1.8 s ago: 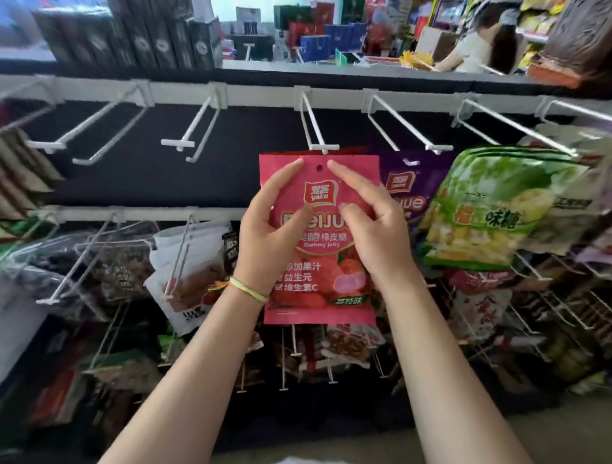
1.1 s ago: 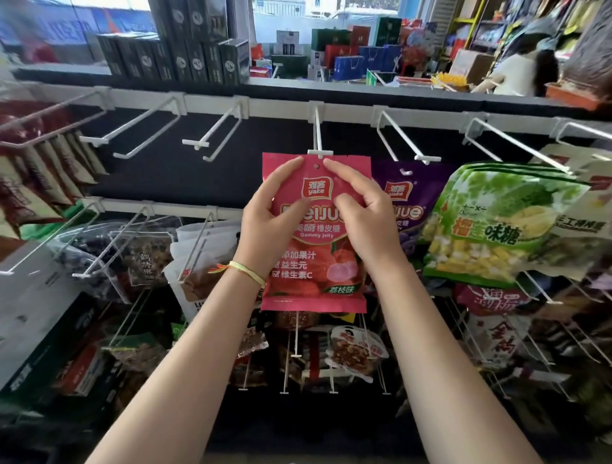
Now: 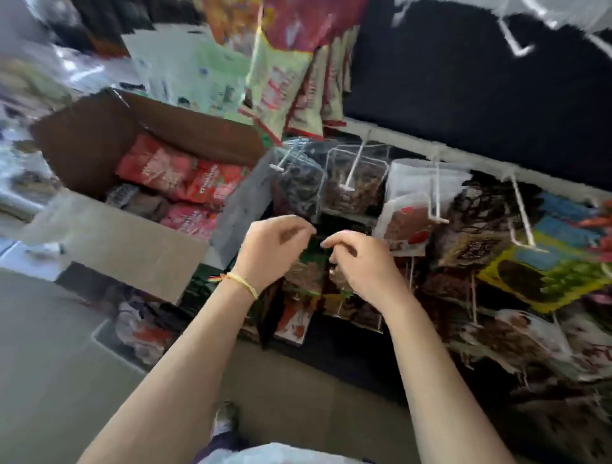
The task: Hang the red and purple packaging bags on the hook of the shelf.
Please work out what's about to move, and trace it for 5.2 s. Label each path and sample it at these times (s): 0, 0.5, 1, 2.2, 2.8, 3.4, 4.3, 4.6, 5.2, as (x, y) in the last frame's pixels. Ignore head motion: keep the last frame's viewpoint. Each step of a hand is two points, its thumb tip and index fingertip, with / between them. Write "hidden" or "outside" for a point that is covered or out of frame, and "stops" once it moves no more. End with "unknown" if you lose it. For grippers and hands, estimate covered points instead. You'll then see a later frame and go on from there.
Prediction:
red gummy candy bag: (216, 184) (216, 184) (210, 180) (144, 151) (419, 198) outside outside outside outside
left hand: (305, 230)/(312, 234) (172, 235)/(165, 216) (177, 233)/(158, 230) (127, 124)/(138, 127) (413, 158)/(412, 79) outside outside outside (219, 190)/(230, 202)
right hand: (339, 242)/(319, 244) (169, 205)/(164, 199) (210, 196)/(240, 191) (175, 155)/(190, 168) (479, 158)/(480, 152) outside outside outside (255, 187)/(240, 197)

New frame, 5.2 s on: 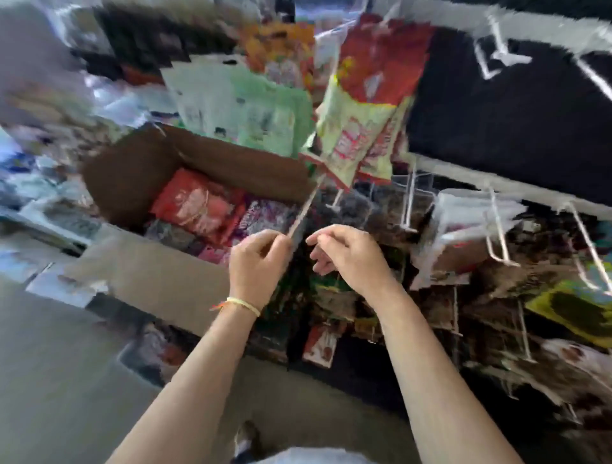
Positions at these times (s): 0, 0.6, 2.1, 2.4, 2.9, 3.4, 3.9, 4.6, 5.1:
red gummy candy bag: (196, 206) (196, 206) (240, 189) (369, 201) outside outside outside outside outside
left hand: (283, 239)/(291, 249) (197, 241)/(186, 261) (214, 173)/(222, 172) (373, 197)/(366, 186) outside outside outside (417, 257)/(429, 263) (207, 263)/(203, 254)
right hand: (321, 236)/(307, 247) (211, 232)/(214, 229) (261, 212)/(266, 211) (429, 255)/(426, 260) outside outside outside (442, 251)/(435, 261) (220, 241)/(231, 238)

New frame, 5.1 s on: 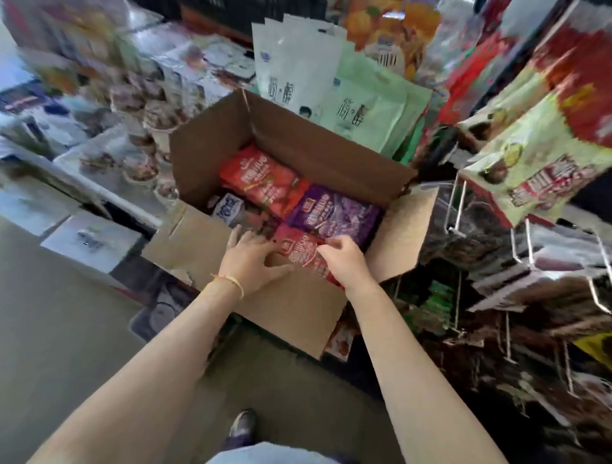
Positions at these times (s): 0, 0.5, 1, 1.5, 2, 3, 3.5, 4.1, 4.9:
pink gummy candy bag: (304, 252) (303, 250) (327, 240) (390, 208) outside outside outside outside outside
left hand: (295, 264)/(282, 250) (298, 261)/(276, 256) (298, 261)/(277, 256) (333, 168)/(371, 188) outside outside outside outside (273, 230)/(263, 243)
right hand: (318, 245)/(323, 241) (311, 250)/(327, 258) (329, 233)/(331, 237) (421, 238)/(414, 217) outside outside outside outside (309, 238)/(313, 238)

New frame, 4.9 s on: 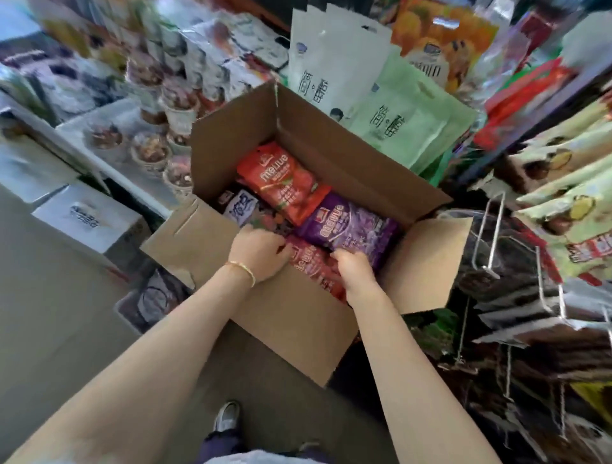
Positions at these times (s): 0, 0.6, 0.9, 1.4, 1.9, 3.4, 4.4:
red gummy candy bag: (282, 182) (283, 181) (299, 186) (336, 193) (505, 307) outside hidden
left hand: (290, 239)/(276, 251) (278, 220)/(262, 237) (279, 220)/(262, 238) (333, 178)/(331, 177) (569, 294)/(535, 285) outside (523, 359)/(512, 347)
right hand: (327, 252)/(329, 251) (298, 204)/(296, 207) (314, 183)/(311, 185) (353, 227)/(342, 212) outside/(574, 275) outside (564, 337)/(551, 351)

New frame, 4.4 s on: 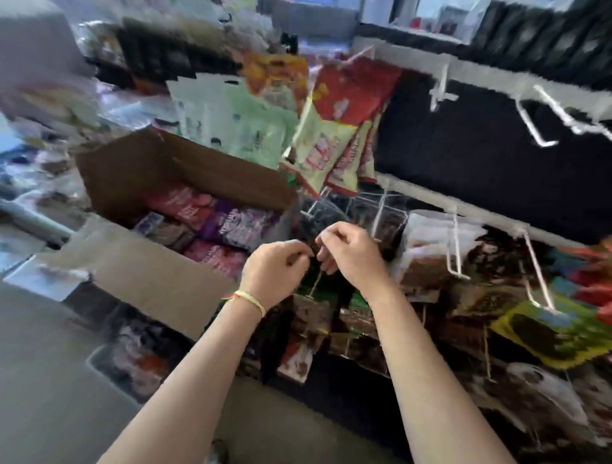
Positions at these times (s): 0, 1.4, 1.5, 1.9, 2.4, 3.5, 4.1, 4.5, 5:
purple gummy candy bag: (239, 226) (207, 196) (197, 186) (176, 193) (371, 248) outside outside outside outside
left hand: (303, 259)/(311, 258) (185, 228)/(174, 254) (183, 212)/(195, 233) (188, 184)/(197, 183) (365, 194)/(374, 202) outside outside outside (336, 269)/(356, 269)
right hand: (325, 234)/(318, 246) (218, 206)/(226, 209) (217, 201)/(220, 198) (245, 184)/(244, 196) (417, 209)/(409, 213) outside outside outside (380, 266)/(363, 270)

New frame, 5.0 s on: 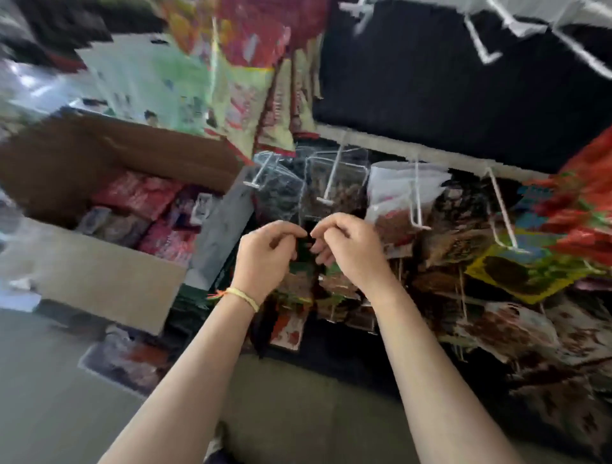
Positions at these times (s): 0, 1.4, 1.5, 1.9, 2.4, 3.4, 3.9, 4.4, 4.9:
pink gummy candy bag: (139, 194) (136, 188) (129, 186) (103, 156) (200, 214) outside outside outside hidden
left hand: (287, 241)/(307, 237) (103, 221)/(98, 241) (105, 221)/(103, 241) (48, 159)/(94, 165) (180, 163)/(193, 161) outside outside (444, 211)/(472, 207) (133, 227)/(145, 233)
right hand: (331, 231)/(312, 238) (129, 191)/(131, 190) (125, 179)/(123, 177) (112, 172)/(93, 155) (213, 163)/(228, 163) outside outside (535, 185)/(517, 202) (149, 197)/(137, 209)

